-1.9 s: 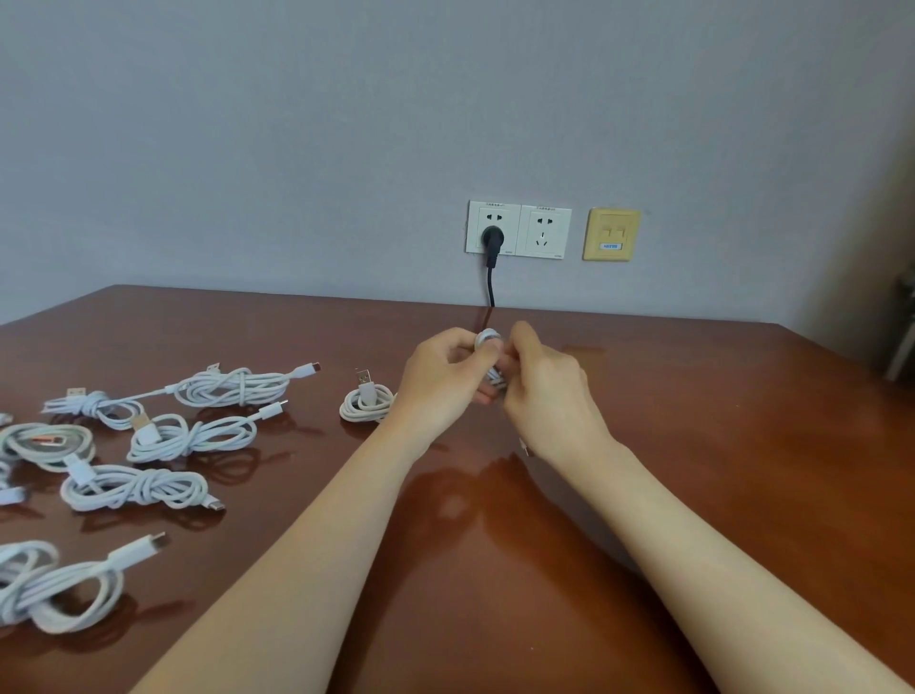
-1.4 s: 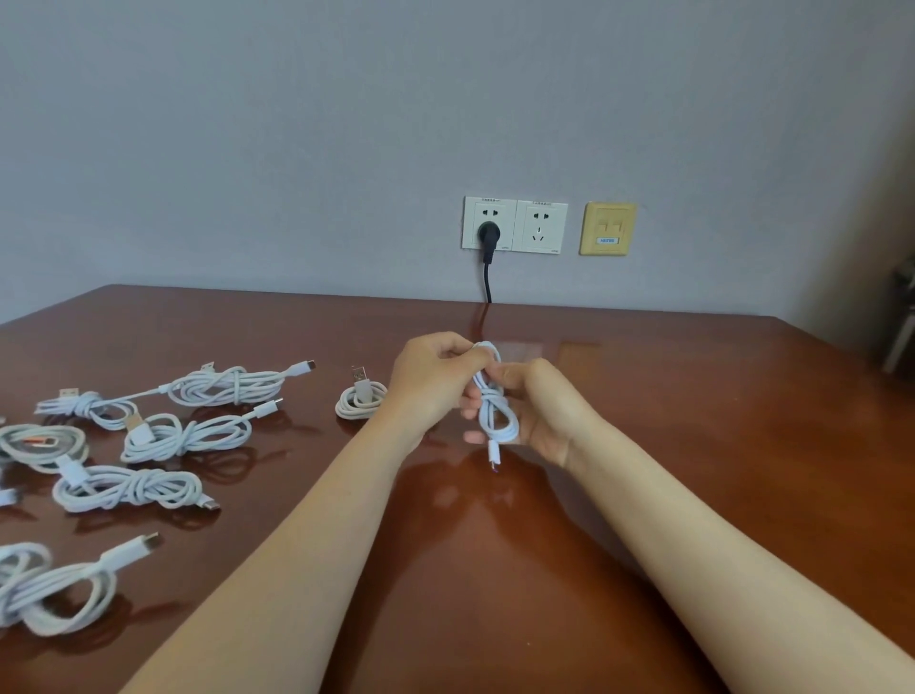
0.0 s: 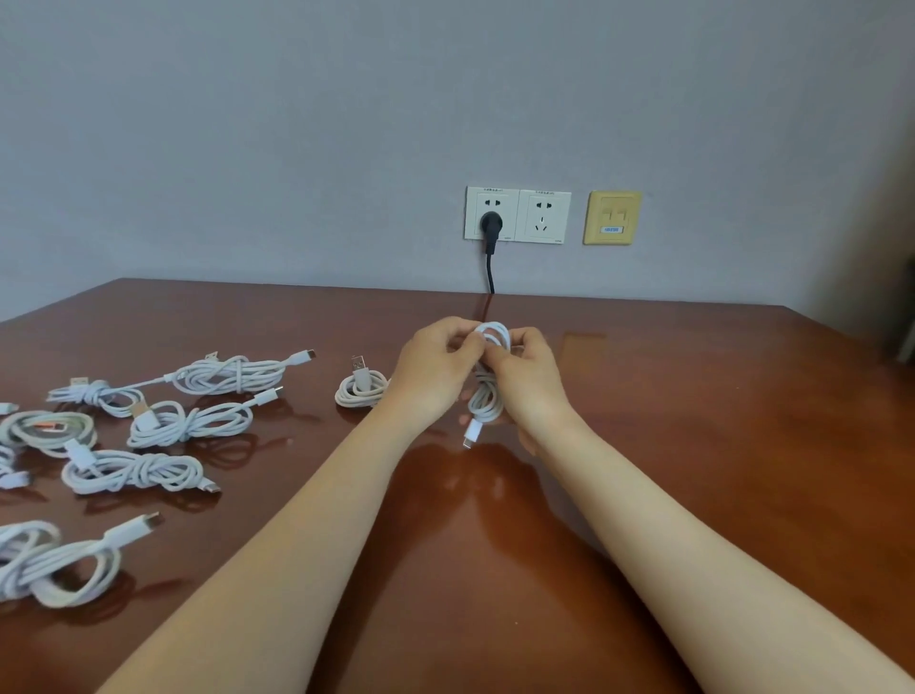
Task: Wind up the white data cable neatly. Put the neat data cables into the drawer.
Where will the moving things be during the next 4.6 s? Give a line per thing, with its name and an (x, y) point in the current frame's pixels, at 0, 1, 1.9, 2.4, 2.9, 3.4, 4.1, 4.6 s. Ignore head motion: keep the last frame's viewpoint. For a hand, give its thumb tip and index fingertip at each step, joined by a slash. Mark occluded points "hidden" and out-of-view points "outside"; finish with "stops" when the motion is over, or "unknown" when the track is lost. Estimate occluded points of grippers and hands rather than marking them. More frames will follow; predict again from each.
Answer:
white coiled data cable: (489, 375) (493, 376) (483, 354) (419, 388) (366, 421) (330, 428) (356, 428) (356, 428)
left hand: (478, 330)/(497, 330) (477, 334)/(479, 332) (488, 341)/(481, 342) (413, 395)/(417, 358) (333, 438)/(359, 390) (265, 407)/(306, 371) outside outside
right hand: (481, 339)/(487, 345) (482, 360)/(472, 348) (488, 365)/(490, 337) (433, 404)/(441, 382) (360, 440)/(365, 399) (360, 423)/(336, 396) outside outside

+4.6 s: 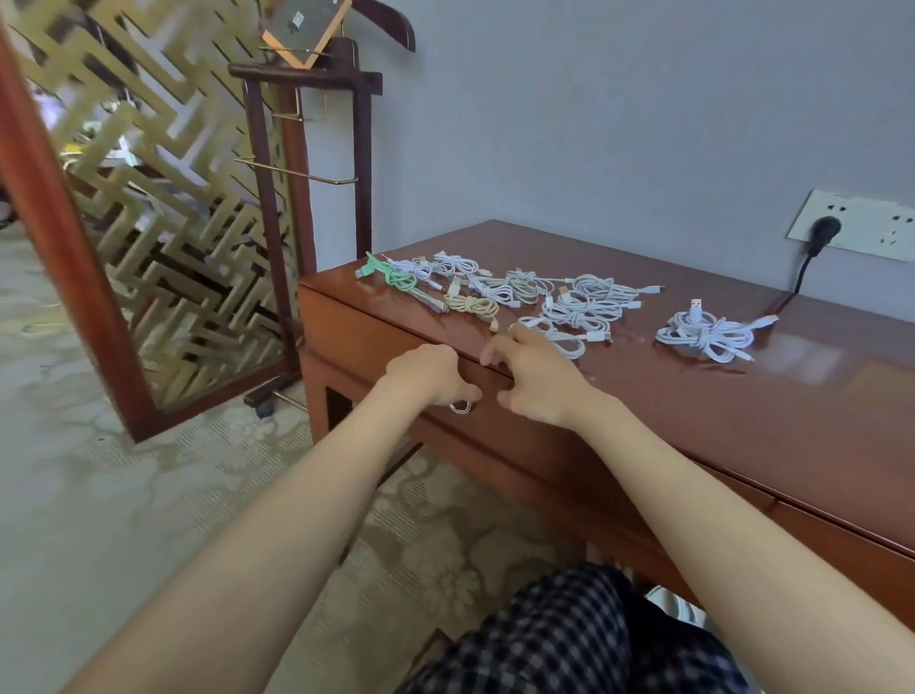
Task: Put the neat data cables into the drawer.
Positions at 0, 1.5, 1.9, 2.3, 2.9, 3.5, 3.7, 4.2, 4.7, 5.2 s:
wooden drawer with ring pull: (479, 415) (463, 439) (449, 450) (439, 458) (401, 498) stops
green coiled cable: (396, 279) (396, 279) (396, 279) (396, 279) (400, 286) (368, 299) (366, 317) (376, 360) (375, 368) (379, 368)
beige coiled cable: (472, 305) (472, 305) (472, 305) (472, 305) (461, 301) (447, 302) (431, 309) (421, 382) (433, 405) (431, 398)
left hand: (482, 391)/(446, 391) (460, 400)/(437, 400) (415, 344)/(413, 360) (421, 311)/(417, 319) (377, 284)/(391, 261) (355, 307)/(367, 294) (349, 323)/(364, 311) (359, 356)/(372, 344) (353, 359)/(370, 352) (360, 365)/(382, 338)
right hand: (502, 392)/(483, 360) (468, 397)/(475, 358) (448, 405)/(480, 388) (444, 414)/(455, 426) (478, 306)/(469, 289) (460, 304)/(452, 294) (443, 319)/(433, 307) (424, 385)/(426, 373) (446, 403)/(442, 391) (439, 410)/(437, 383)

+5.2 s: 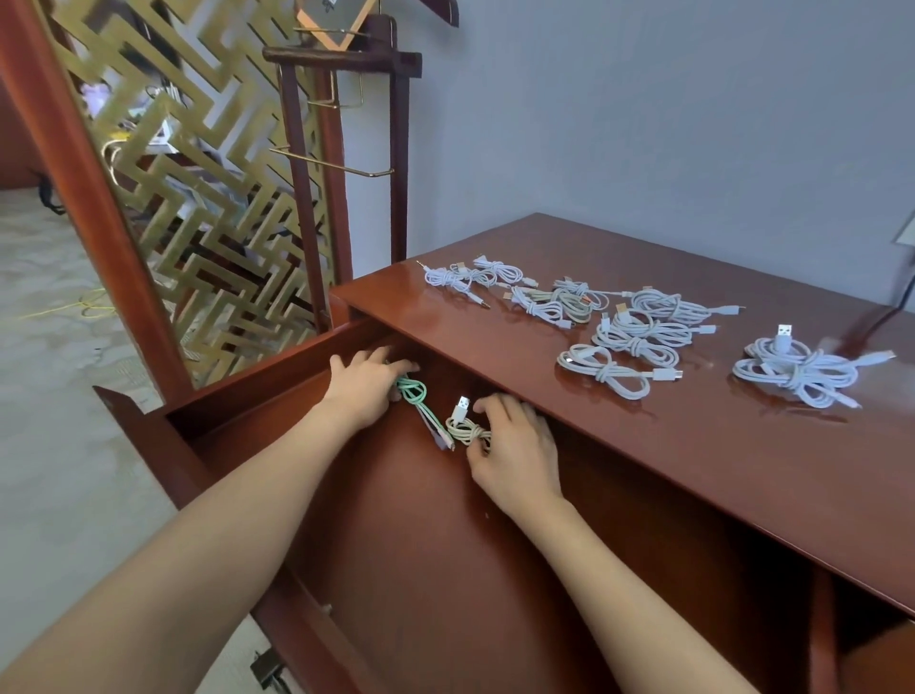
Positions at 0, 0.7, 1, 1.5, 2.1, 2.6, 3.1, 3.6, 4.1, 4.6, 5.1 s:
lavender-white thin coiled cable: (449, 279) (449, 279) (461, 281) (437, 303) (381, 403) stops
thick white coiled cable: (605, 371) (605, 371) (610, 353) (452, 396) (440, 461) (448, 477) stops
small white coiled cable: (476, 275) (476, 275) (476, 275) (476, 275) (476, 275) (476, 275) (482, 274) (467, 291) (402, 330) (345, 430) (337, 429)
white coiled cable: (539, 306) (539, 306) (539, 306) (539, 306) (539, 306) (539, 306) (524, 298) (513, 319) (459, 356) (412, 500) (411, 491)
left hand: (392, 386)/(416, 355) (433, 295)/(446, 267) (431, 272)/(446, 253) (411, 297)/(428, 283) (367, 388)/(380, 388) (367, 319)/(407, 320) (458, 283)/(470, 252) (445, 278)/(466, 260) (382, 334)/(402, 327) (326, 425)/(353, 414) (325, 414)/(358, 407)
right hand: (477, 447)/(475, 415) (583, 371)/(598, 319) (592, 369)/(596, 335) (473, 423)/(453, 398) (435, 467)/(428, 439) (501, 364)/(485, 356) (539, 331)/(536, 287) (533, 324)/(529, 293) (473, 368)/(485, 362) (402, 506)/(415, 487) (410, 483)/(415, 467)

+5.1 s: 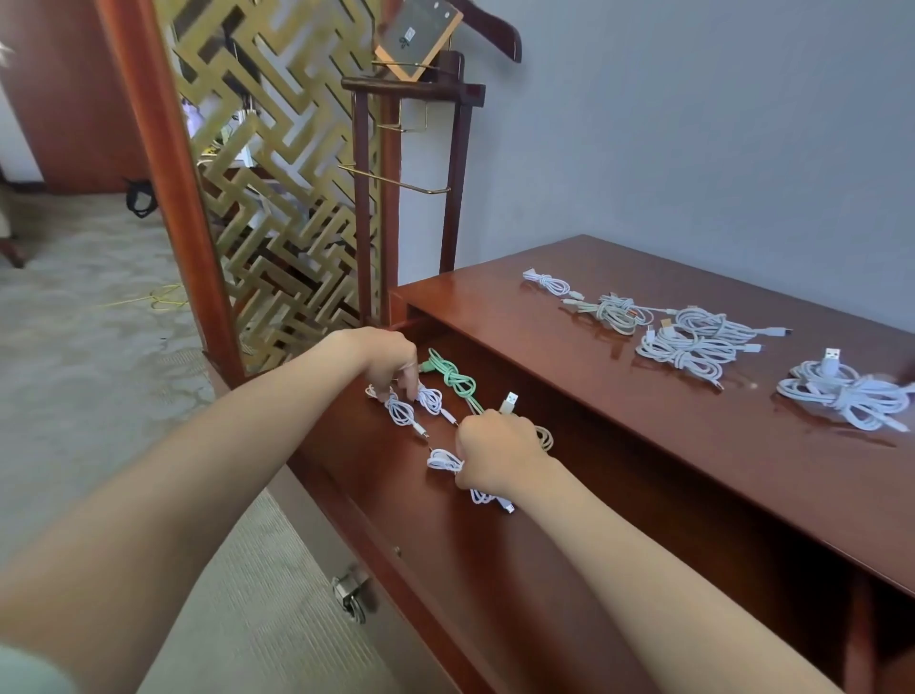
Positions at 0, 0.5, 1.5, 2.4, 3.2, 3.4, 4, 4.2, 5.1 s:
small white coiled cable: (549, 283) (549, 283) (541, 295) (401, 394) (372, 412) stops
grey coiled cable: (615, 315) (602, 315) (578, 317) (476, 372) (444, 505) stops
thin white coiled cable with long end: (628, 308) (628, 308) (628, 308) (628, 308) (628, 308) (628, 308) (628, 308) (634, 315) (605, 338)
white coiled cable: (681, 356) (681, 356) (681, 356) (681, 356) (681, 356) (681, 356) (681, 356) (671, 350) (688, 385)
left hand: (383, 398)/(412, 396) (482, 280)/(504, 294) (529, 275)/(539, 272) (390, 400)/(406, 391) (373, 403)/(401, 399) (451, 346)/(466, 352) (624, 308)/(644, 298) (614, 320)/(634, 283) (597, 335)/(615, 321)
right hand: (461, 463)/(465, 450) (568, 331)/(568, 335) (610, 322)/(608, 301) (470, 388)/(491, 381) (454, 431)/(480, 423) (561, 359)/(562, 367) (728, 348)/(713, 341) (686, 359)/(681, 353) (699, 391)/(696, 387)

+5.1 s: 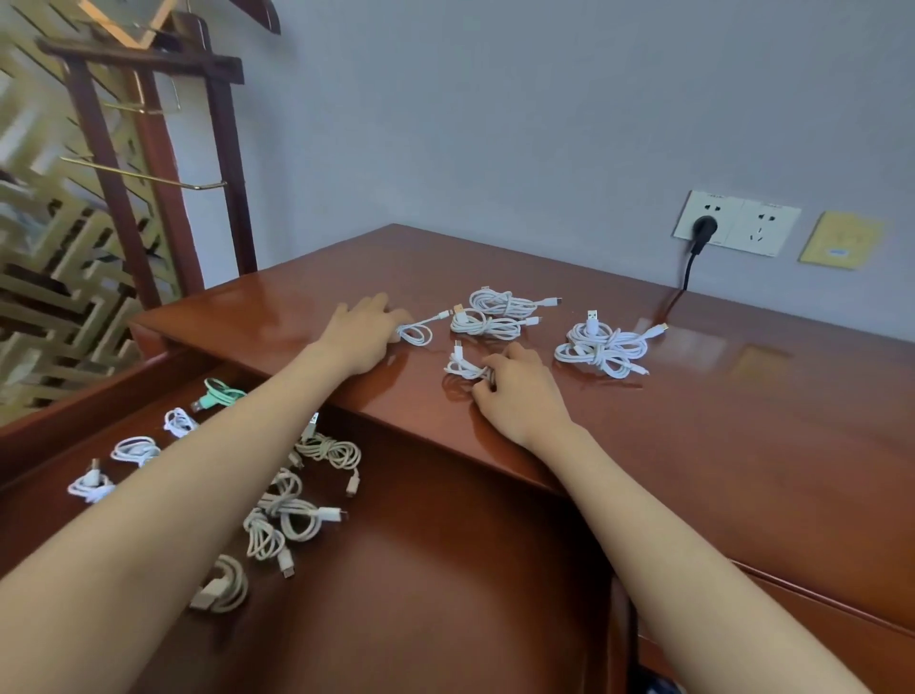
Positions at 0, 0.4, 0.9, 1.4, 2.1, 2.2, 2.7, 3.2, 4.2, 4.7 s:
thin white coiled cable with long end: (407, 332) (413, 402) (413, 488) (414, 502) (403, 496) stops
white coiled cable: (475, 371) (484, 412) (491, 511) (499, 551) (516, 546) stops
white coiled cable: (486, 325) (486, 325) (486, 325) (486, 325) (486, 325) (499, 328) (490, 341) (464, 428) (371, 565) (371, 565)
white coiled data cable: (596, 356) (596, 356) (596, 356) (596, 356) (596, 356) (588, 354) (583, 357) (516, 407) (491, 598) (491, 598)
left hand: (392, 333)/(410, 315) (412, 412)/(424, 389) (405, 503)/(429, 473) (409, 517)/(446, 469) (484, 347)/(494, 301) (480, 341)/(485, 312) (479, 344)/(481, 321) (451, 454)/(465, 429) (424, 502)/(447, 475) (494, 344)/(507, 310)
right hand: (483, 376)/(485, 370) (479, 422)/(487, 402) (510, 519)/(503, 484) (528, 527)/(511, 486) (606, 393)/(618, 335) (600, 388)/(613, 333) (588, 371)/(604, 362) (511, 427)/(526, 409) (533, 471)/(525, 478) (606, 383)/(610, 345)

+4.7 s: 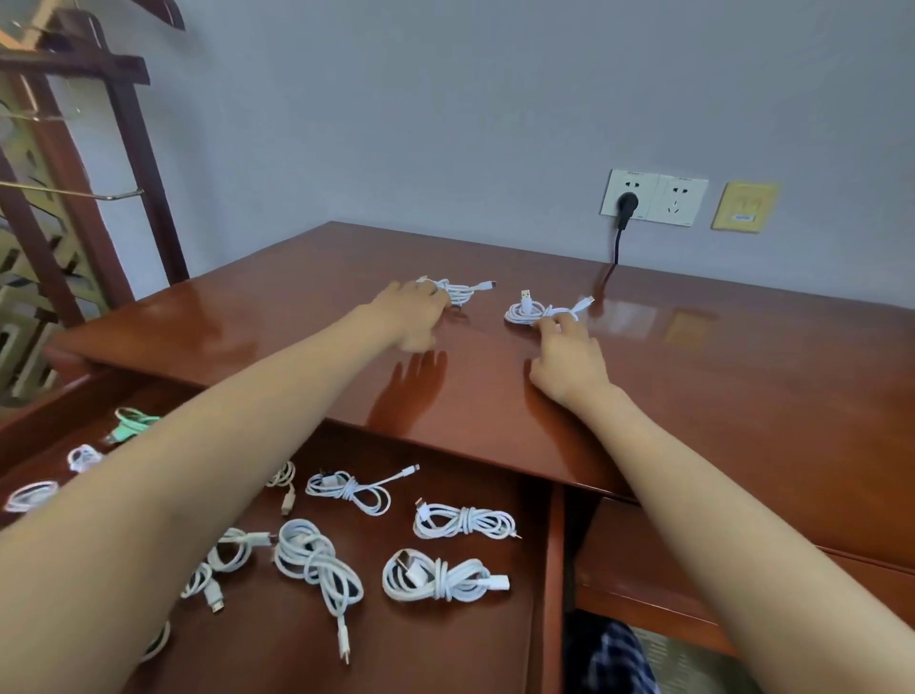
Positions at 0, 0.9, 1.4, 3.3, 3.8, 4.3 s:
wooden drawer with ring pull: (272, 572) (272, 572) (272, 572) (272, 572) (238, 596) (275, 536)
white coiled cable: (449, 292) (453, 307) (420, 336) hidden hidden hidden
white coiled cable: (540, 312) (518, 322) (520, 343) outside hidden hidden
left hand: (431, 332)/(441, 298) (443, 310)/(431, 285) (416, 341)/(425, 315) unknown
right hand: (539, 357)/(541, 322) (529, 340)/(537, 313) (546, 349)/(544, 332) outside/(342, 659) outside outside

